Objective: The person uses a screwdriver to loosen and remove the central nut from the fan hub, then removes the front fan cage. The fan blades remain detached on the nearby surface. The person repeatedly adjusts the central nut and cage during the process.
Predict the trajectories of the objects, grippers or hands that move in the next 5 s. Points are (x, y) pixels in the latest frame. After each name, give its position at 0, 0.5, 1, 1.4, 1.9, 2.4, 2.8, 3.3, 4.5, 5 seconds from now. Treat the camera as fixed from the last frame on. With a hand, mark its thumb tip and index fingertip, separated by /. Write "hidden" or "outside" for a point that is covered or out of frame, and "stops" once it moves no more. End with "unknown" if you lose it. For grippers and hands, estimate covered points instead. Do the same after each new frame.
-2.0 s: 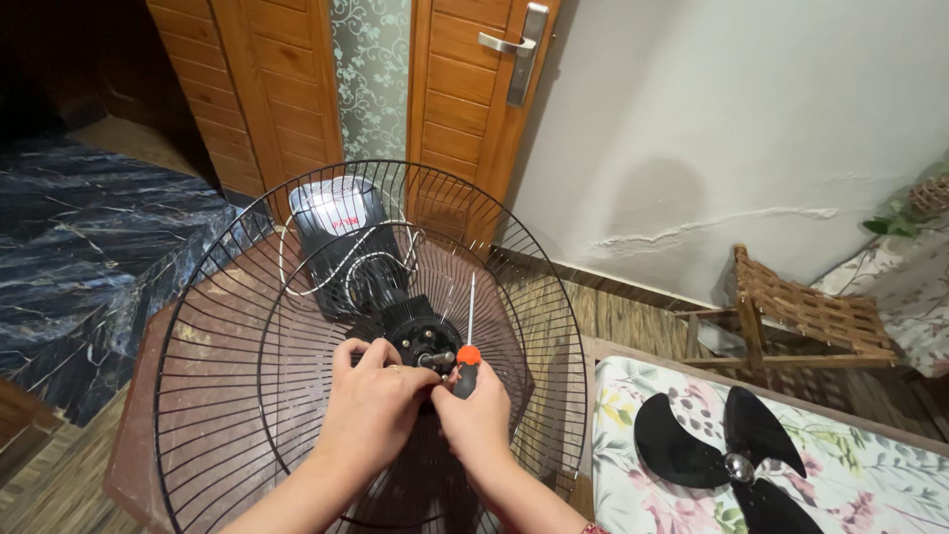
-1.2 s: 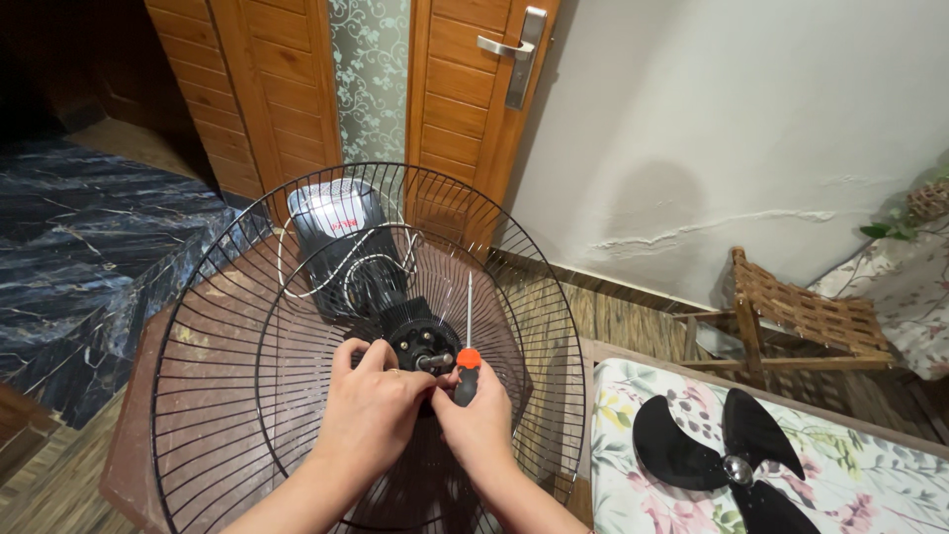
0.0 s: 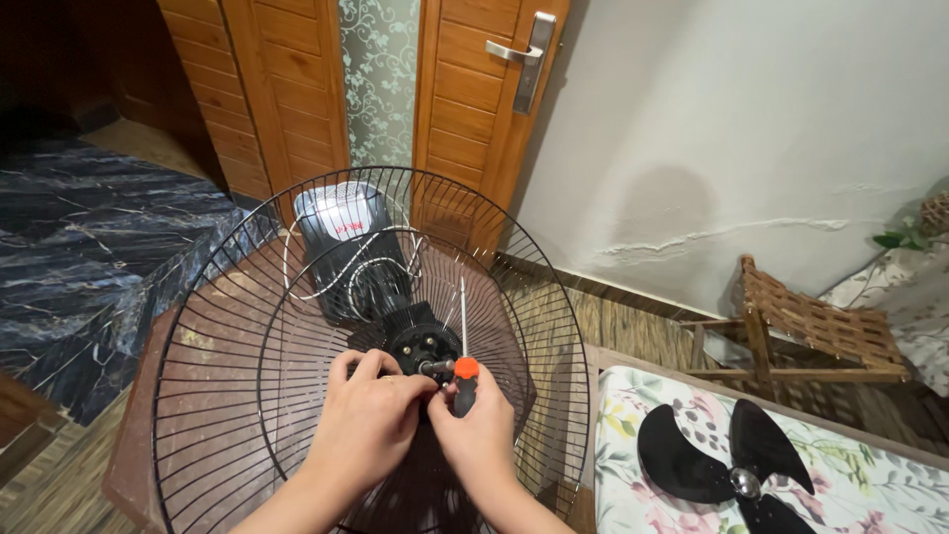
orange and black screwdriver: (466, 368) (467, 369) (465, 369) (465, 369) (466, 369) (466, 374) (465, 376) (459, 382) (442, 394) (441, 396)
left hand: (417, 403)/(428, 388) (415, 405)/(425, 377) (418, 403)/(424, 384) (417, 404)/(424, 381) (404, 397)/(415, 368) (392, 384)/(401, 356) (377, 383)/(390, 352) (386, 395)/(369, 312) (389, 398)/(371, 319) (390, 399)/(372, 320)
right hand: (437, 395)/(453, 378) (429, 390)/(450, 375) (429, 396)/(448, 381) (428, 395)/(445, 380) (428, 390)/(448, 377) (424, 397)/(448, 382) (428, 399)/(445, 380) (421, 401)/(443, 389) (428, 403)/(438, 394) (425, 404)/(435, 394)

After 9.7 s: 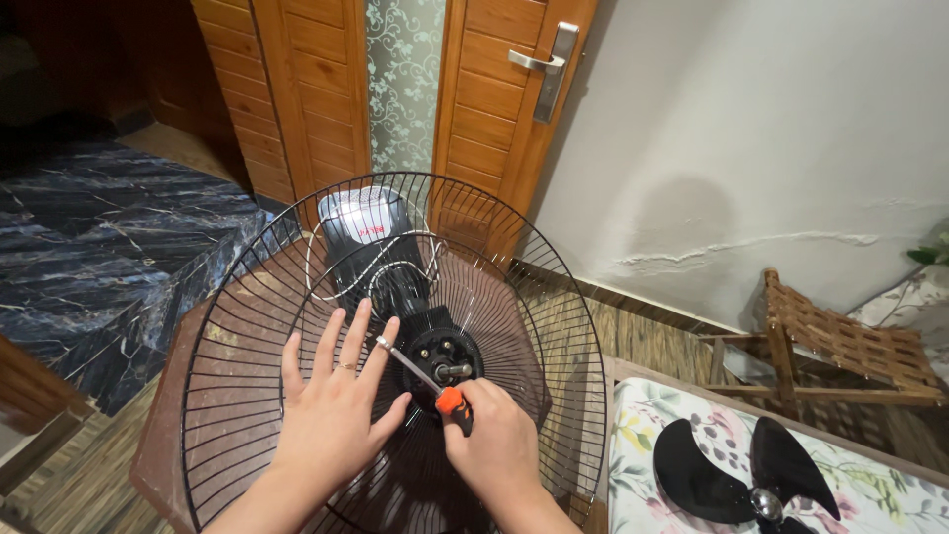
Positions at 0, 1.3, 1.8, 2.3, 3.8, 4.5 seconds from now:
orange and black screwdriver: (449, 400) (526, 441) (520, 421) (513, 416) (483, 388) (479, 401)
left hand: (408, 398)/(391, 321) (236, 333)/(149, 280) (219, 341)/(219, 328) stops
right hand: (449, 413)/(458, 399) (535, 464)/(545, 430) (535, 446)/(532, 416) (524, 441)/(526, 418) (519, 403)/(494, 392) (482, 402)/(506, 398)

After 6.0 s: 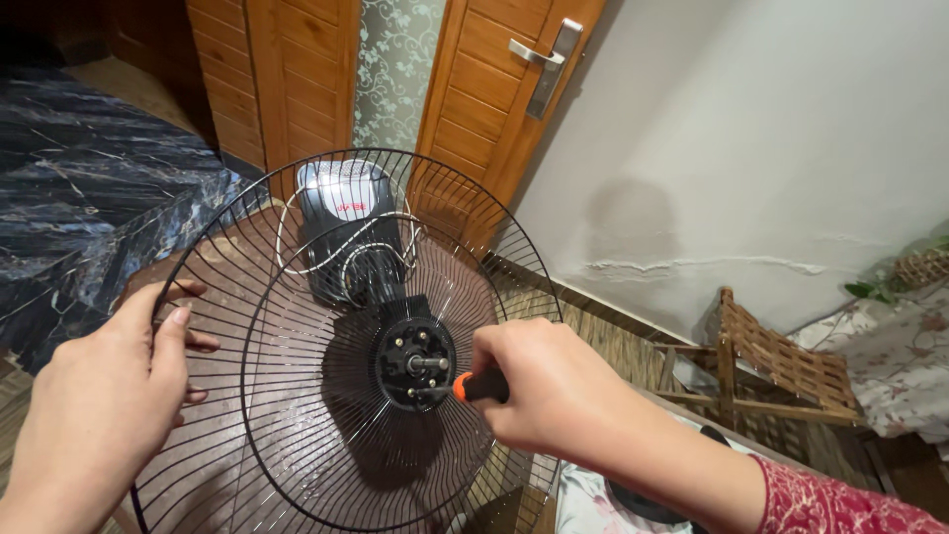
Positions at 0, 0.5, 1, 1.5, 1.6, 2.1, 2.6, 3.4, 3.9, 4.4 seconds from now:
orange and black screwdriver: (463, 387) (474, 400) (461, 390) (468, 400) (467, 404) (463, 401) (470, 424) (471, 406) (467, 401) (480, 400)
left hand: (180, 314)/(185, 299) (180, 313)/(182, 301) (180, 321)/(182, 305) (181, 316)/(179, 310) (180, 317)/(179, 318) (180, 321)/(176, 316) (177, 315)/(177, 306) (184, 316)/(172, 313) (172, 315)/(174, 301) (172, 311)/(168, 302)
right hand: (488, 402)/(488, 382) (485, 444)/(500, 389) (481, 404)/(478, 374) (494, 447)/(501, 386) (512, 436)/(478, 382) (484, 416)/(489, 384) (469, 429)/(498, 445) (484, 385)/(518, 424) (486, 419)/(500, 393) (501, 378)/(501, 423)

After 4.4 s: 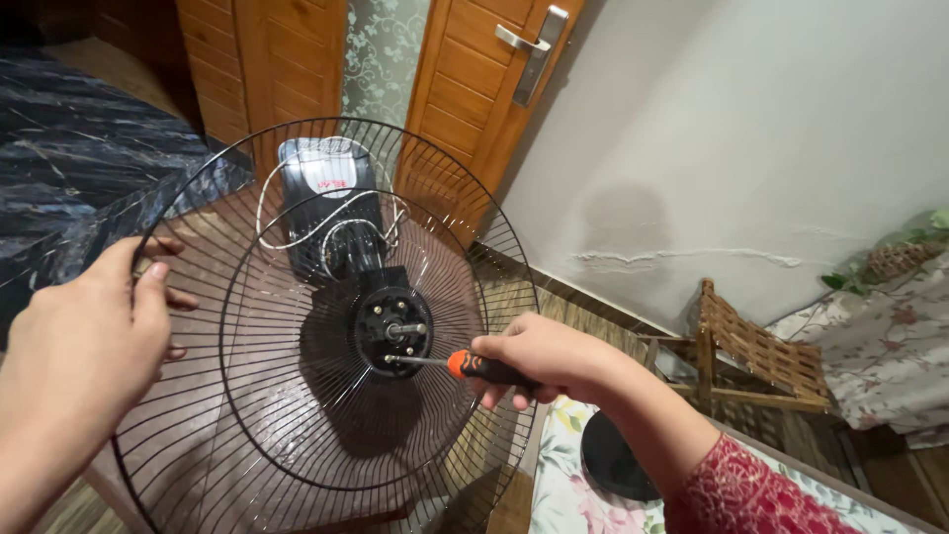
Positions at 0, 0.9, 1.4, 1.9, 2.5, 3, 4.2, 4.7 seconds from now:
orange and black screwdriver: (458, 363) (547, 422) (588, 467) (584, 446) (588, 408) (555, 390) (539, 436) (485, 449)
small metal screw: (389, 357) hidden hidden (368, 351) stops
left hand: (157, 267)/(153, 261) (384, 417)/(403, 336) (382, 428)/(398, 344) (550, 431)/(530, 418) (594, 448)/(574, 419) (561, 418)/(543, 402) (551, 456)/(540, 449) (496, 470)/(487, 465)
right hand: (478, 342)/(478, 386) (561, 439)/(535, 433) (599, 481)/(569, 472) (578, 470)/(554, 465) (610, 455)/(589, 446) outside/(650, 507) outside (600, 520)/(604, 510)

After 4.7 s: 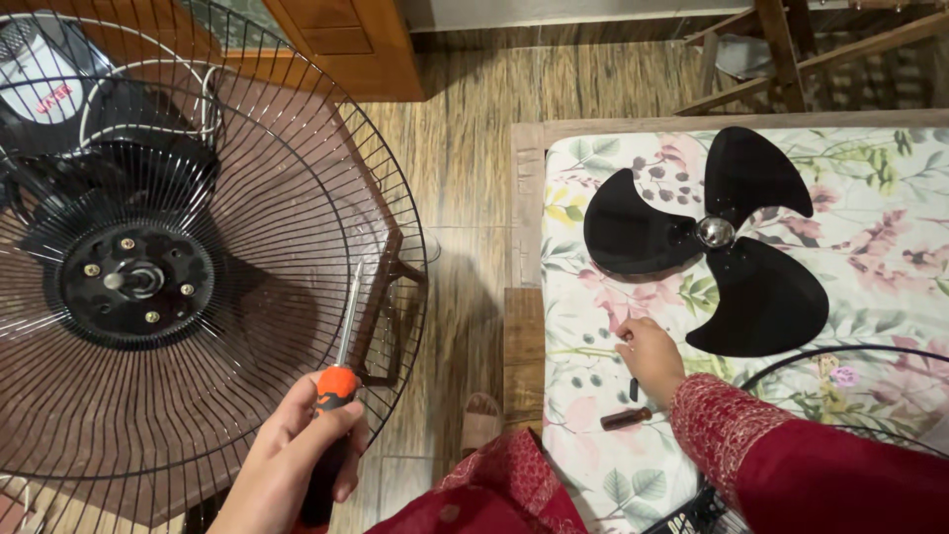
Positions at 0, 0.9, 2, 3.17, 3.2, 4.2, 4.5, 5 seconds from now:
orange and black screwdriver: (337, 384) (334, 399) (325, 426) (295, 470) (298, 466) (276, 462) outside outside
left hand: (351, 410)/(354, 397) (349, 419)/(351, 402) (340, 444)/(344, 430) (315, 490)/(318, 480) (317, 488)/(320, 479) (330, 456)/(305, 499) outside outside
right hand: (619, 346)/(624, 334) (683, 275)/(682, 252) (693, 309)/(691, 305) (690, 331)/(699, 327) (688, 332)/(698, 328) (669, 322)/(666, 320) (552, 313)/(543, 307) (151, 296)/(160, 282)

